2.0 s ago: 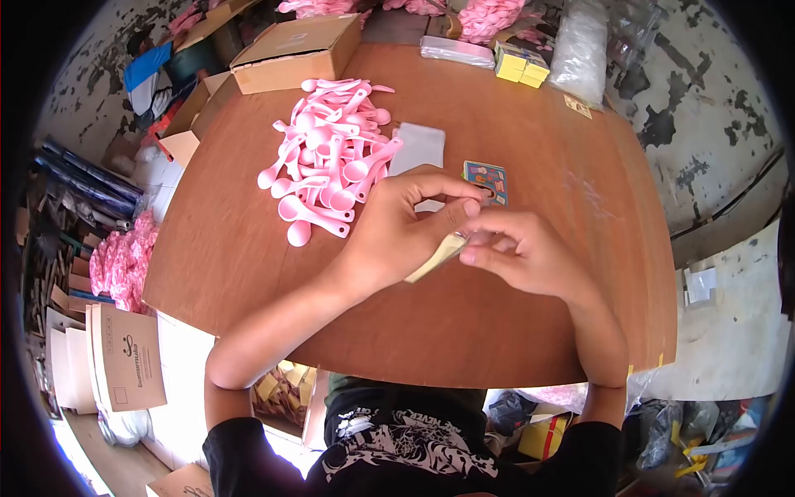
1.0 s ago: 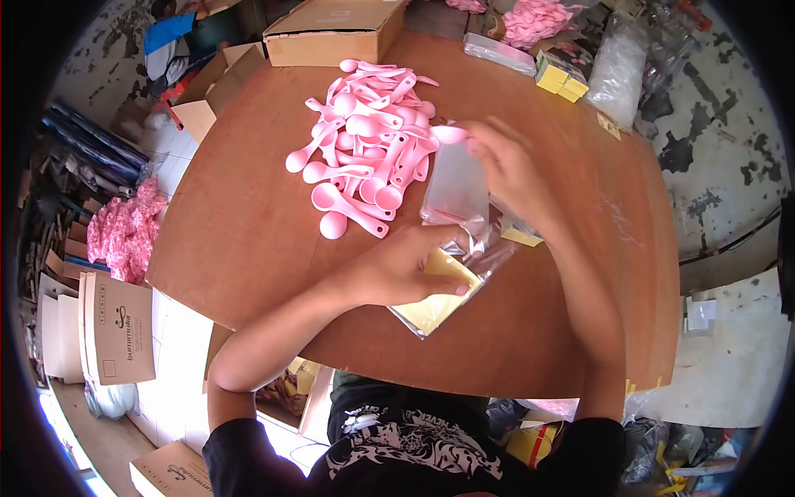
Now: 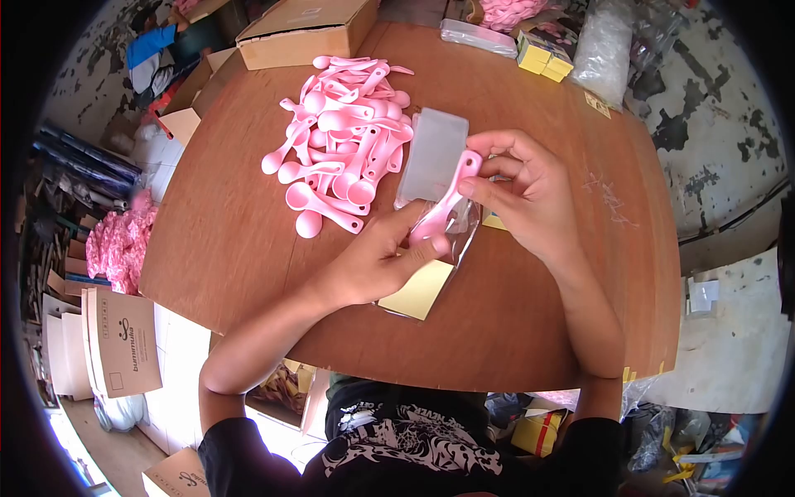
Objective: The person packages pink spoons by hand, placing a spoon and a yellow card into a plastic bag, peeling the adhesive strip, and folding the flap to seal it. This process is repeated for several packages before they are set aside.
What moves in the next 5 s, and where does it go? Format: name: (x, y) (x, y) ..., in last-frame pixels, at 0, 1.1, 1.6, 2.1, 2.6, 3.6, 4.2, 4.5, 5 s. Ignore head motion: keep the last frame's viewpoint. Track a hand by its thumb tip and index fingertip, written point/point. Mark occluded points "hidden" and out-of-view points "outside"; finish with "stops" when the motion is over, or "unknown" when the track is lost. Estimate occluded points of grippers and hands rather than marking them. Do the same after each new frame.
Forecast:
clear plastic bag: (432, 263) (544, 142) (432, 290) (432, 319) (443, 260) (446, 265) (423, 315) (294, 396) hidden
yellow card: (416, 288) (519, 162) (413, 320) (414, 338) (432, 297) (443, 274) (415, 327) (294, 396) hidden
pink plastic spoon: (447, 203) (535, 146) (429, 276) (441, 300) (431, 253) (440, 235) (415, 286) hidden hidden
clear plastic bag: hidden hidden hidden hidden hidden hidden hidden (441, 167) (439, 186)
left hand: (453, 250)/(450, 227) (401, 224)/(405, 202) (443, 247)/(455, 220) (449, 273)/(469, 242) (429, 226)/(441, 200) (422, 223)/(439, 223) (398, 313)/(416, 278) (291, 402)/(303, 385) (415, 304)/(434, 279)
right hand: (462, 179)/(460, 150) (591, 108)/(591, 76) (468, 217)/(474, 213) (485, 248)/(478, 243) (617, 174)/(619, 168) (483, 238)/(469, 235) (477, 249)/(482, 219) (448, 240)/(438, 205) (471, 194)/(465, 180)

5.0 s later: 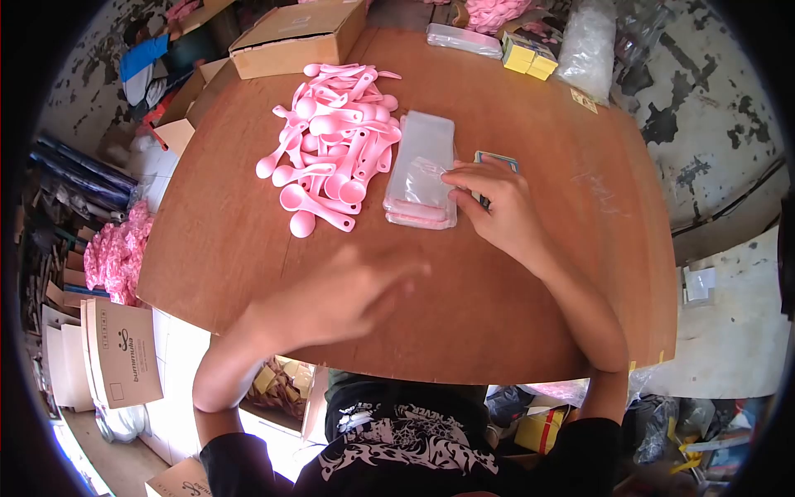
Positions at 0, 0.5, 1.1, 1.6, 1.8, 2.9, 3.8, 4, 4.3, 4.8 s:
clear plastic bag: (425, 181) (423, 183) (420, 208) (427, 230) (427, 231) (464, 223) (450, 285) (441, 284) (441, 272) (428, 225)
yellow card: (497, 164) (496, 178) (529, 134) (470, 196) (464, 204) (462, 227) (418, 309) (411, 308) (412, 295) (412, 255)
pink plastic spoon: hidden hidden hidden hidden hidden hidden hidden hidden (361, 156) (528, 133)
left hand: (404, 292)/(421, 267) (411, 184)/(414, 169) (412, 194)/(417, 192) (436, 218)/(440, 218) (446, 218)/(450, 217) (491, 192)/(497, 175) (443, 318)/(456, 288) (429, 313)/(450, 283) (436, 303)/(456, 268) (429, 255)/(432, 226)
right hand: (456, 187)/(450, 174) (495, 199)/(491, 181) (563, 141)/(560, 137) (510, 174)/(510, 169) (506, 182)/(504, 171) (506, 198)/(497, 184) (401, 148)/(393, 138) (373, 162)/(360, 158) (371, 163)/(361, 154) (584, 107)/(564, 91)

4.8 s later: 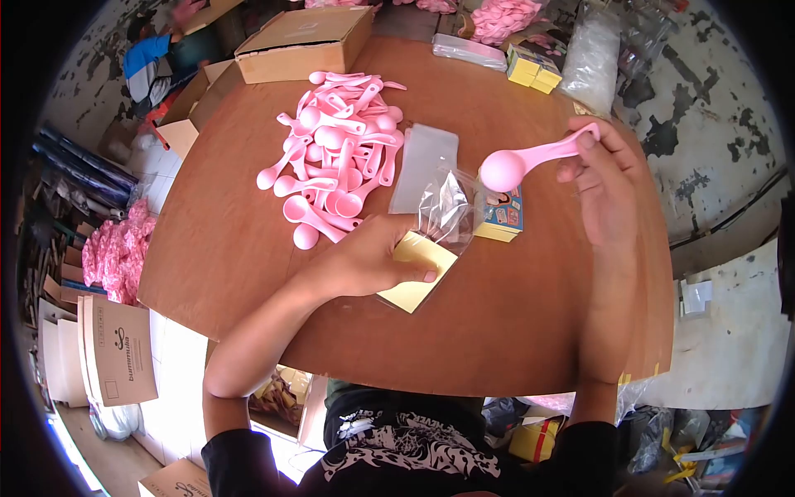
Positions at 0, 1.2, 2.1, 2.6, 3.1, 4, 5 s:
clear plastic bag: (432, 242) (414, 278) (513, 120) (441, 282) (426, 326) (446, 261) (443, 274)
yellow card: (416, 272) (404, 308) (496, 141) (429, 319) (417, 343) (429, 300) (439, 286)
pink plastic spoon: (534, 155) (442, 234) (508, 130) (452, 283) (443, 303) (452, 262) (456, 252)
left hand: (432, 273)/(436, 243) (441, 255)/(440, 186) (418, 227)/(397, 158) (448, 251)/(461, 240) (438, 281)/(447, 265) (438, 241)/(444, 218) (421, 233)/(440, 231)
right hand: (590, 131)/(571, 114) (452, 202)/(448, 187) (544, 105)/(544, 97) (461, 224)/(459, 221) (468, 268)/(467, 255) (596, 180)/(596, 164) (478, 245)/(468, 244)

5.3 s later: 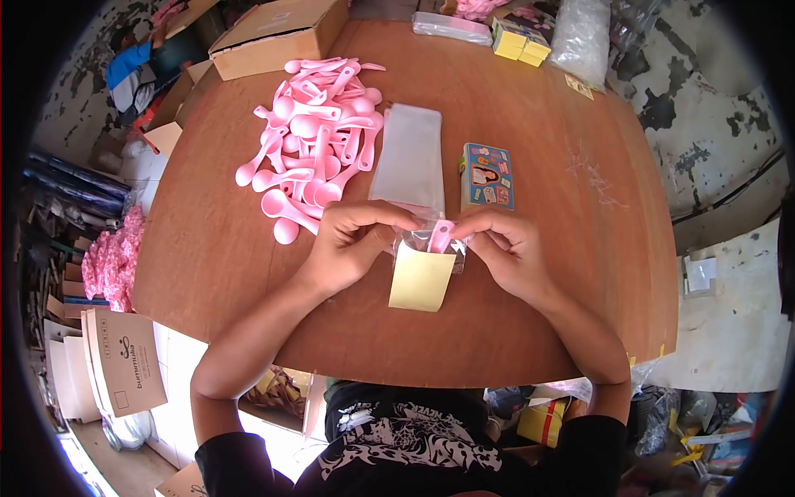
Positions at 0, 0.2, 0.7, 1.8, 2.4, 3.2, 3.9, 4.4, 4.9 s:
clear plastic bag: (425, 263) (422, 265) (376, 368) hidden hidden hidden hidden hidden hidden
yellow card: (421, 278) (418, 281) (363, 379) hidden hidden hidden hidden hidden hidden
pink plastic spoon: (439, 240) (437, 241) (412, 350) hidden hidden hidden hidden hidden hidden
clear plastic bag: hidden hidden (410, 165) (407, 163) (413, 223) (414, 164) (425, 217) (465, 241) (458, 256)
yellow card: (489, 175) (489, 175) (489, 175) hidden (486, 175) (486, 180) (498, 168) (472, 222) (450, 253)
left hand: (389, 225)/(415, 223) (389, 227)/(411, 226) (372, 354)/(375, 344) (395, 237)/(401, 202) (403, 225)/(407, 219) (411, 172)/(405, 136) (438, 222)/(443, 182) (466, 235)/(472, 175) (491, 200)/(497, 180)
right hand: (467, 231)/(451, 232) (469, 232)/(452, 234) (459, 249)/(459, 230) (428, 159)/(427, 162) (478, 220)/(480, 201) (504, 211)/(508, 202) (570, 167)/(561, 156) (515, 205)/(513, 190) (503, 231)/(493, 208)

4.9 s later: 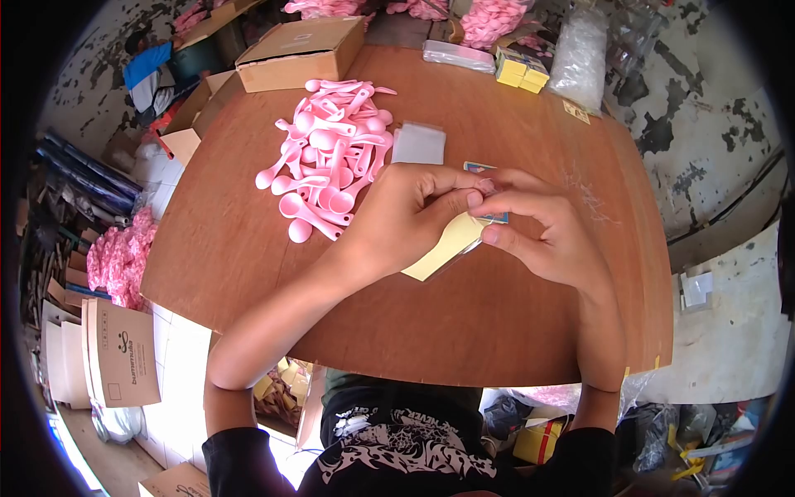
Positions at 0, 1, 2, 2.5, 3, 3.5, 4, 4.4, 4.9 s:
clear plastic bag: (450, 242) (419, 277) (415, 275) (405, 249) (408, 250) (408, 265) (412, 268) (413, 264) (504, 112)
yellow card: (445, 246) (388, 299) (390, 296) (386, 275) (391, 275) (397, 281) (398, 292) (399, 289) (401, 303)
pink plastic spoon: hidden hidden (360, 141) (493, 140) (470, 180) (444, 211) (433, 216) (423, 241) (494, 118)
left hand: (477, 197)/(484, 183) (419, 292)/(438, 260) (423, 286)/(432, 255) (417, 258)/(417, 222) (422, 265)/(426, 231) (433, 265)/(437, 227) (430, 235)/(439, 237) (414, 217)/(432, 234) (398, 206)/(397, 168)
right hand: (487, 222)/(479, 204) (430, 154)/(424, 136) (377, 146)/(380, 132) (543, 114)/(541, 103) (505, 140)/(501, 130) (464, 163)/(465, 155) (451, 174)/(459, 168) (422, 205)/(429, 182) (532, 105)/(526, 78)

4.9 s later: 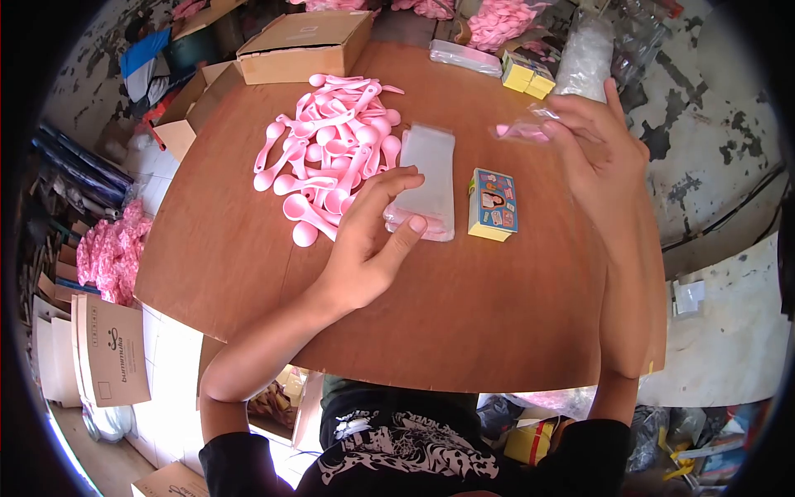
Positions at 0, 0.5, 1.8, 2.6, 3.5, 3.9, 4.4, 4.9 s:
clear plastic bag: (532, 127) (438, 301) (445, 285) (442, 276) (441, 284) (439, 277) (311, 411) hidden
yellow card: (419, 316) (419, 328) (429, 309) (435, 298) (437, 294) (435, 284) (301, 422) hidden
pink plastic spoon: (522, 132) (448, 296) (455, 277) (458, 263) (457, 259) (459, 252) (326, 401) hidden
left hand: (422, 217)/(419, 177) (448, 261)/(459, 242) (440, 249)/(443, 230) (429, 237)/(434, 229) (413, 240)/(433, 238) (428, 249)/(437, 229) (316, 418)/(327, 397) (391, 398)/(401, 388)
right hand: (560, 122)/(557, 95) (469, 231)/(474, 215) (603, 195)/(603, 179) (472, 252)/(462, 247) (482, 255)/(465, 253) (461, 276)/(464, 250) (463, 257)/(462, 224) (430, 235)/(436, 197)

